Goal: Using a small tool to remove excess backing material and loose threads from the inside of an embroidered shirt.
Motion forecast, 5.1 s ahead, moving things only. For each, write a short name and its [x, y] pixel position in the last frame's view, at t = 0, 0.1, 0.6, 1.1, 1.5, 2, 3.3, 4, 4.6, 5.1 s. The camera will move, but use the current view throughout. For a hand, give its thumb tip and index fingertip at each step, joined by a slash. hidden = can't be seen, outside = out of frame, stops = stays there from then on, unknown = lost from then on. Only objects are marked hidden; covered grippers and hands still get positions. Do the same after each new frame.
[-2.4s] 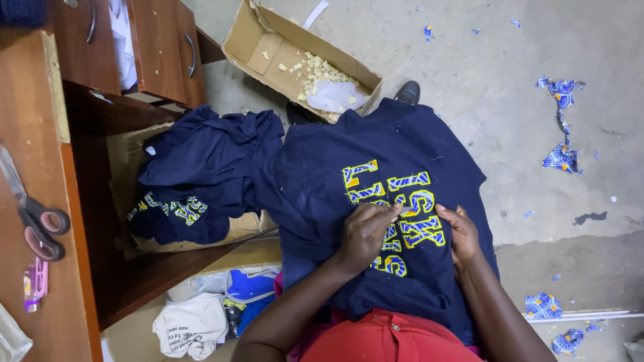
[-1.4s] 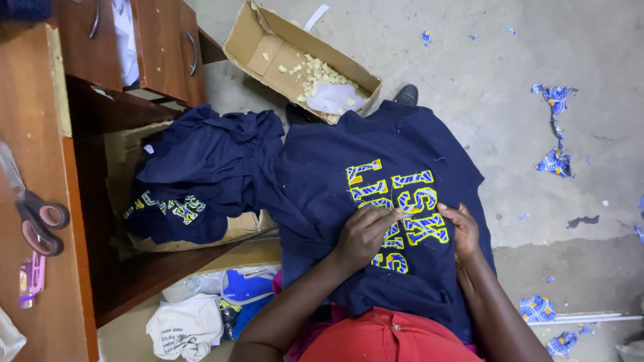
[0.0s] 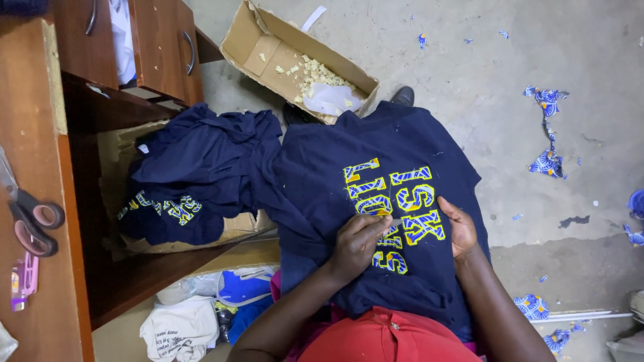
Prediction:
small metal thread snips: [388, 224] [389, 224] [401, 235] [419, 233] [422, 230] [416, 229] [410, 222] [424, 262] [421, 258] [417, 255]
left hand: [385, 229]/[391, 217] [385, 229]/[391, 217] [398, 239]/[403, 224] [418, 240]/[421, 223] [416, 236]/[423, 222] [413, 235]/[416, 218] [408, 231]/[413, 214] [416, 265]/[424, 251] [415, 261]/[420, 248] [411, 261]/[423, 252]
right hand: [440, 199]/[419, 202] [441, 201]/[422, 201] [439, 205]/[431, 201] [443, 196]/[442, 214] [437, 199]/[434, 215] [438, 206]/[427, 203] [446, 210]/[433, 206] [441, 227]/[445, 234] [441, 225]/[438, 228] [440, 226]/[442, 233]

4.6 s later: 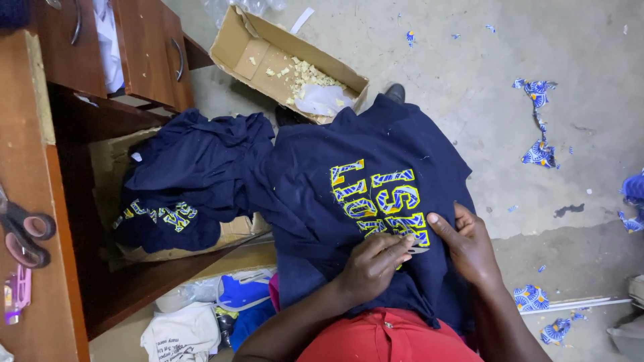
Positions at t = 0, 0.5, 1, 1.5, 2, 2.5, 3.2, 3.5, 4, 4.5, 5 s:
navy shirt with embroidered ISK LIONS lettering: [368, 198] [369, 197] [368, 195] [377, 194] [378, 191] [374, 190] [377, 191] [379, 192] stops
small metal thread snips: [413, 249] [408, 246] [404, 237] [391, 241] [379, 244] [368, 246] [369, 239] [372, 239] [376, 231] [369, 244] [369, 245]
left hand: [407, 253]/[411, 239] [402, 253]/[413, 243] [400, 243]/[402, 224] [422, 307]/[448, 308] [375, 243]/[363, 208] [368, 255]/[368, 241] [367, 247]/[367, 233] [370, 246]/[371, 233] [376, 239]/[376, 222] [364, 251]/[368, 238] [363, 249]/[366, 239]
right hand: [431, 216]/[428, 219] [430, 216]/[432, 223] [435, 212]/[418, 217] [426, 234]/[410, 222] [428, 220]/[409, 215] [423, 207]/[394, 207] [424, 211]/[403, 207] [424, 208]/[397, 207] [403, 251]/[396, 237] [419, 238]/[407, 237] [421, 241]/[405, 228]

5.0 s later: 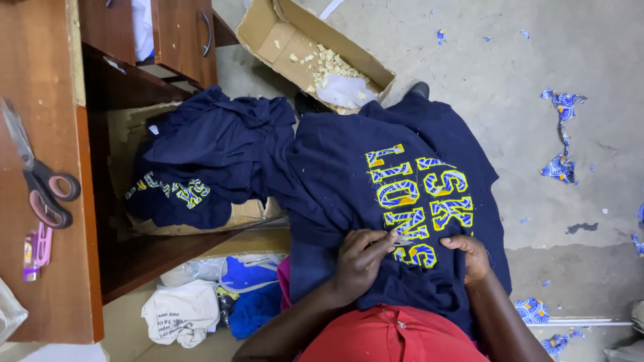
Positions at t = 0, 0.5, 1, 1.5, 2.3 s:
navy shirt with embroidered ISK LIONS lettering: [408, 190] [412, 191] [398, 186] [396, 197] [390, 199]
small metal thread snips: [396, 240] [384, 230] [392, 235] [360, 152] [418, 280]
left hand: [389, 244]/[395, 234] [378, 235]/[377, 221] [391, 249]/[390, 224] [352, 165]/[359, 134] [416, 270]/[439, 270]
right hand: [443, 243]/[426, 229] [451, 246]/[420, 211] [427, 238]/[423, 216] [426, 270]/[417, 240] [414, 226]/[407, 223]

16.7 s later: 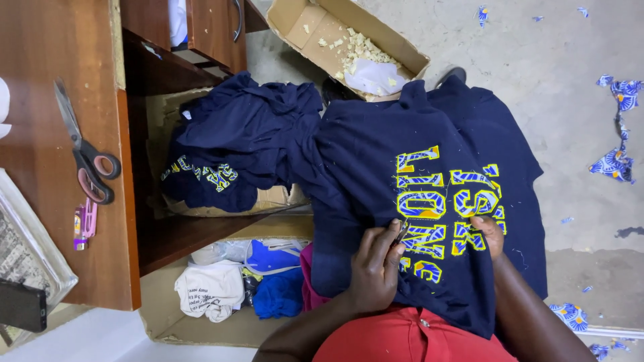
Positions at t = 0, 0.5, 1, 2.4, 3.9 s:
small metal thread snips: [401, 232] [402, 234] [398, 235] [391, 222] [389, 222]
left hand: [397, 247]/[397, 224] [399, 241]/[397, 225] [395, 245]/[390, 224] [383, 230]/[396, 217] [399, 233]/[399, 214]

